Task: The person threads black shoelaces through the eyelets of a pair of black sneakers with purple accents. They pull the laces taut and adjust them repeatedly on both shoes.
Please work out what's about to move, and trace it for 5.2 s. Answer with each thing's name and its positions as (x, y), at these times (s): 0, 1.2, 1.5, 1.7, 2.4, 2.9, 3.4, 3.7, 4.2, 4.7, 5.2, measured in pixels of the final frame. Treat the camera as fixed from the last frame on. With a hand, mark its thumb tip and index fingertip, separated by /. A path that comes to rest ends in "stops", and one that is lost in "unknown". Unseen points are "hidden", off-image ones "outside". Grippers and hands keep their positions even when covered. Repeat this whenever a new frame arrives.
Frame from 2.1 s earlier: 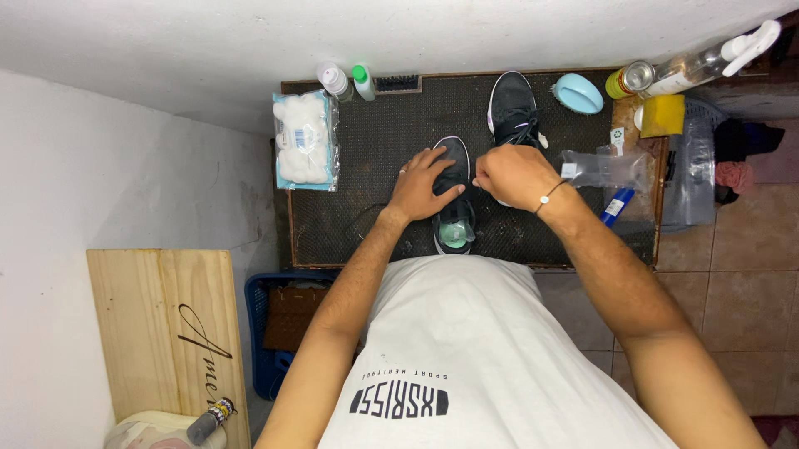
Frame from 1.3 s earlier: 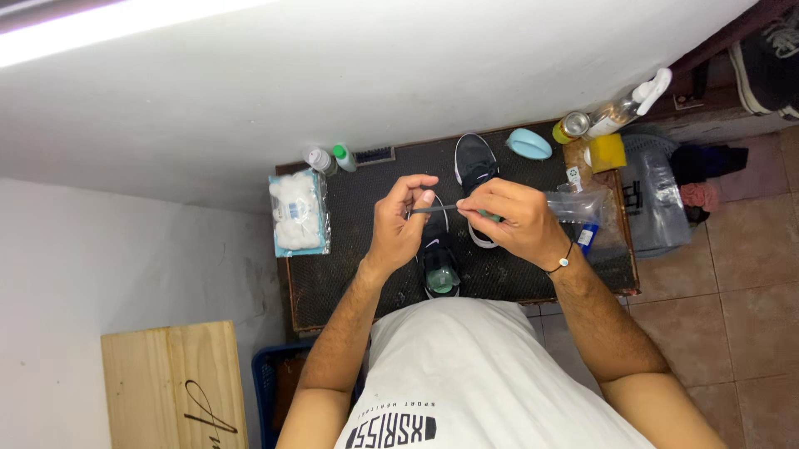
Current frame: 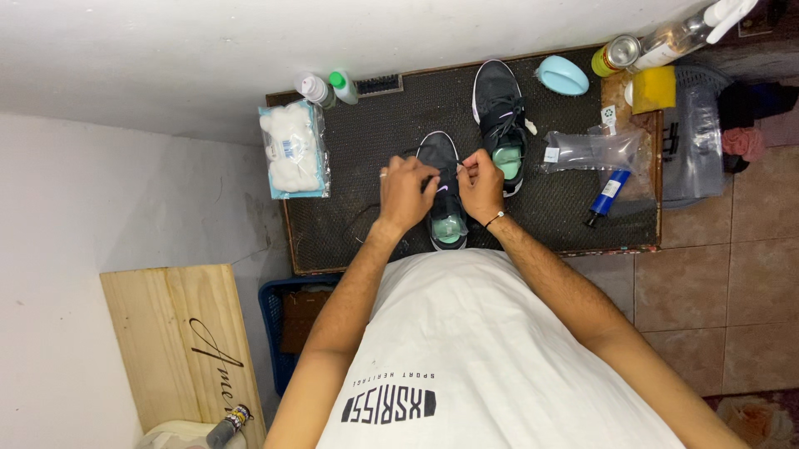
black shoelace: (452, 171) (448, 175) (448, 176) (450, 173) (441, 177) (381, 189) (425, 179) (427, 180) (404, 187) (440, 178) (433, 169)
left hand: (435, 180)/(435, 174) (446, 179)/(447, 175) (447, 183)/(448, 178) (444, 181)/(444, 178) (430, 176)/(430, 177) (297, 198)/(298, 198) (412, 181)/(410, 174) (421, 180)/(417, 186) (383, 192)/(381, 195) (435, 184)/(436, 166) (432, 172)/(437, 165)
right hand: (463, 166)/(466, 164) (459, 172)/(460, 167) (456, 174)/(456, 163) (452, 178)/(451, 170) (440, 183)/(446, 174) (444, 186)/(459, 179) (442, 186)/(442, 172) (434, 188)/(424, 166) (439, 188)/(427, 163) (447, 177)/(447, 177) (450, 161)/(445, 156)

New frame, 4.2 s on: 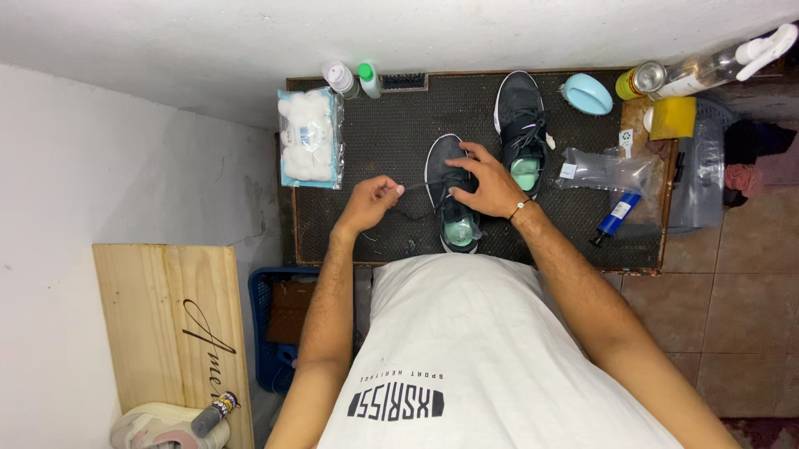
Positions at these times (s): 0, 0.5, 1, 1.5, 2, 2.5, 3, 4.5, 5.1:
black sneaker with purple logo: (453, 193) (455, 197) (457, 200) (456, 198) (455, 196) (454, 194) (453, 194) (443, 198) (444, 210)
black shoelace: (422, 186) (459, 180) (453, 171) (456, 172) (449, 177) (450, 179) (435, 182) (431, 184) (430, 203)
left hand: (401, 188)/(399, 191) (453, 186)/(456, 169) (452, 174)/(458, 168) (452, 171)/(455, 173) (449, 180)/(445, 171) (440, 182)/(436, 183) (410, 180)/(410, 185) (413, 179)/(421, 189) (427, 219)/(426, 215)
right hand: (457, 191)/(448, 164) (466, 180)/(466, 180) (472, 165)/(467, 159) (466, 172)/(459, 176) (459, 173)/(456, 172) (453, 183)/(467, 176) (458, 188)/(462, 175) (450, 175)/(441, 174) (433, 199)/(432, 195)

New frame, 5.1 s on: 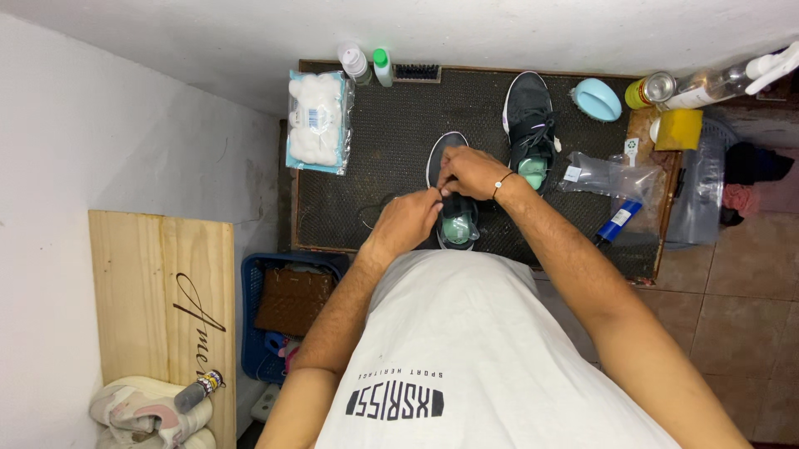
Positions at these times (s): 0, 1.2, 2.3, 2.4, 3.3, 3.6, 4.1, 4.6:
black shoelace: (441, 192) (454, 177) (455, 176) (453, 177) (444, 177) stops
left hand: (437, 207)/(437, 203) (391, 186)/(392, 187) (433, 202)/(430, 188) (430, 201)/(433, 192) (442, 192)/(435, 190) (437, 192)/(432, 189) (433, 199)/(431, 189) (438, 199)/(436, 197)
right hand: (443, 189)/(441, 185) (511, 117)/(509, 123) (468, 182)/(465, 176) (467, 182)/(464, 177) (460, 182)/(458, 181) (456, 184)/(454, 184) stops

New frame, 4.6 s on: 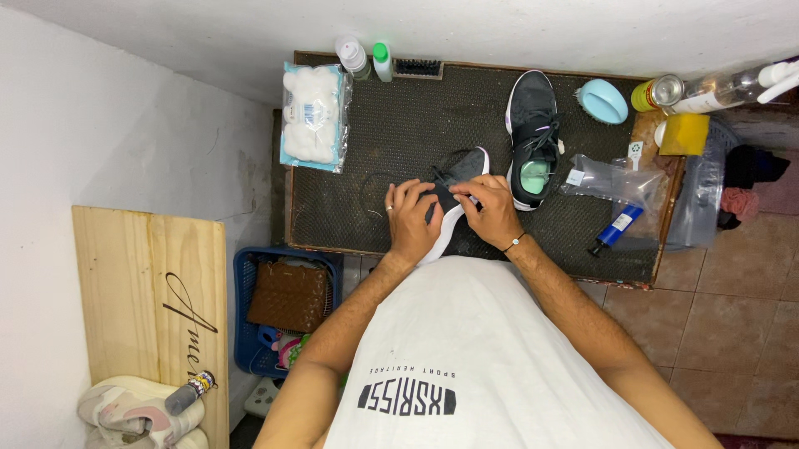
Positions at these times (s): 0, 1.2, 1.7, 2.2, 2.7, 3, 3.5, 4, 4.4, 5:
black sneaker with purple logo: (451, 203) (461, 174) (459, 191) (454, 192) (454, 192) (454, 192) (448, 189) (448, 195) (439, 186) (439, 186)
black shoelace: (444, 182) (483, 193) (485, 204) (458, 175) (455, 170) (455, 175) (454, 172) (462, 190) (458, 186) (449, 179)
left hand: (439, 205)/(437, 202) (474, 221)/(440, 195) (481, 206)/(440, 194) (472, 124)/(452, 125) (478, 131)/(474, 141) (457, 129)/(462, 140) (447, 155)/(453, 154) (451, 182)/(451, 175) (449, 167)/(450, 163) (436, 172)/(435, 161)
right hand: (457, 195)/(453, 190) (497, 189)/(495, 193) (494, 199)/(487, 204) (488, 193)/(482, 194) (482, 198)/(478, 199) (519, 224)/(513, 233) (534, 245)/(523, 253) (471, 198)/(470, 194) stops

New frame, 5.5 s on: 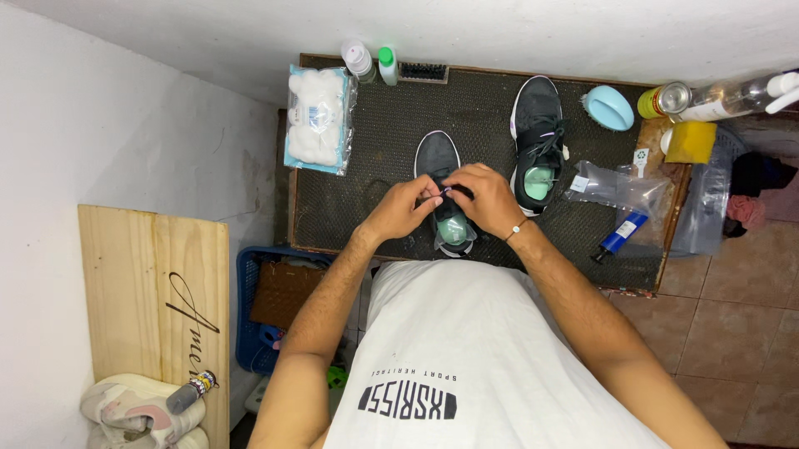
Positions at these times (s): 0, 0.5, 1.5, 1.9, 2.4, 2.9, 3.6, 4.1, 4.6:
black sneaker with purple logo: (444, 195) (444, 195) (444, 195) (444, 195) (444, 195) (444, 195) (433, 198) (434, 200) (432, 208)
black shoelace: (442, 192) (413, 192) (437, 186) (432, 187) (431, 186) (434, 174) (428, 180) (427, 187) (426, 197)
left hand: (438, 202)/(436, 195) (383, 208)/(386, 204) (429, 203)/(434, 195) (417, 196)/(416, 191) (410, 205)/(411, 197) (409, 192)/(408, 187) (422, 186)/(418, 175) (422, 192)/(424, 181) (422, 205)/(420, 195)
right hand: (452, 191)/(446, 183) (446, 178)/(443, 177) (446, 174)/(440, 181) (448, 171)/(445, 180) (453, 160)/(456, 175) (466, 151)/(468, 163) (437, 191)/(435, 187) (435, 195)/(438, 195) (433, 205)/(438, 203)

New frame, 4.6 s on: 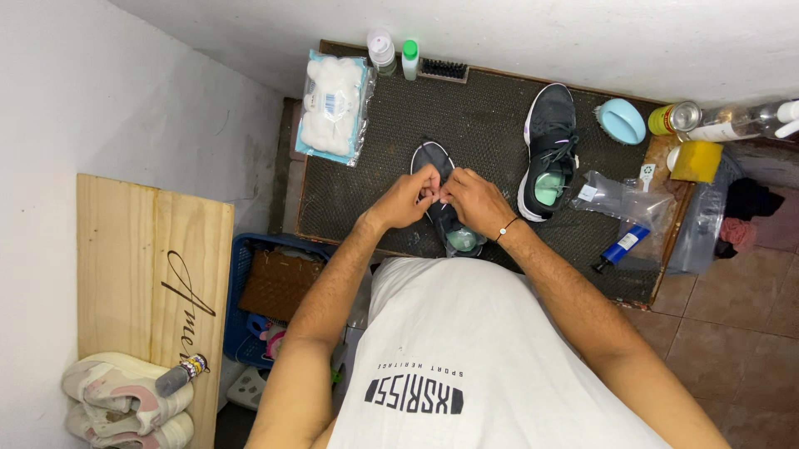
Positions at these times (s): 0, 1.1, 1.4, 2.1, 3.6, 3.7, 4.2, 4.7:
black sneaker with purple logo: (446, 203) (446, 208) (460, 199) stops
black shoelace: (439, 192) (436, 222) (445, 256) (441, 265) (450, 201) (450, 202) (440, 216) (443, 219)
left hand: (434, 200)/(434, 189) (437, 213)/(441, 197) (412, 188)/(408, 181) (459, 245)/(456, 245) (439, 221)/(436, 222) (440, 219)/(437, 220) (431, 229)/(431, 230) (429, 251)/(427, 247)
right hand: (445, 200)/(450, 199) (441, 239)/(446, 243) (446, 288)/(445, 284) (459, 288)/(452, 270) (467, 171)/(468, 175) (469, 169)/(470, 170) (474, 186)/(474, 166) (465, 209)/(469, 184)

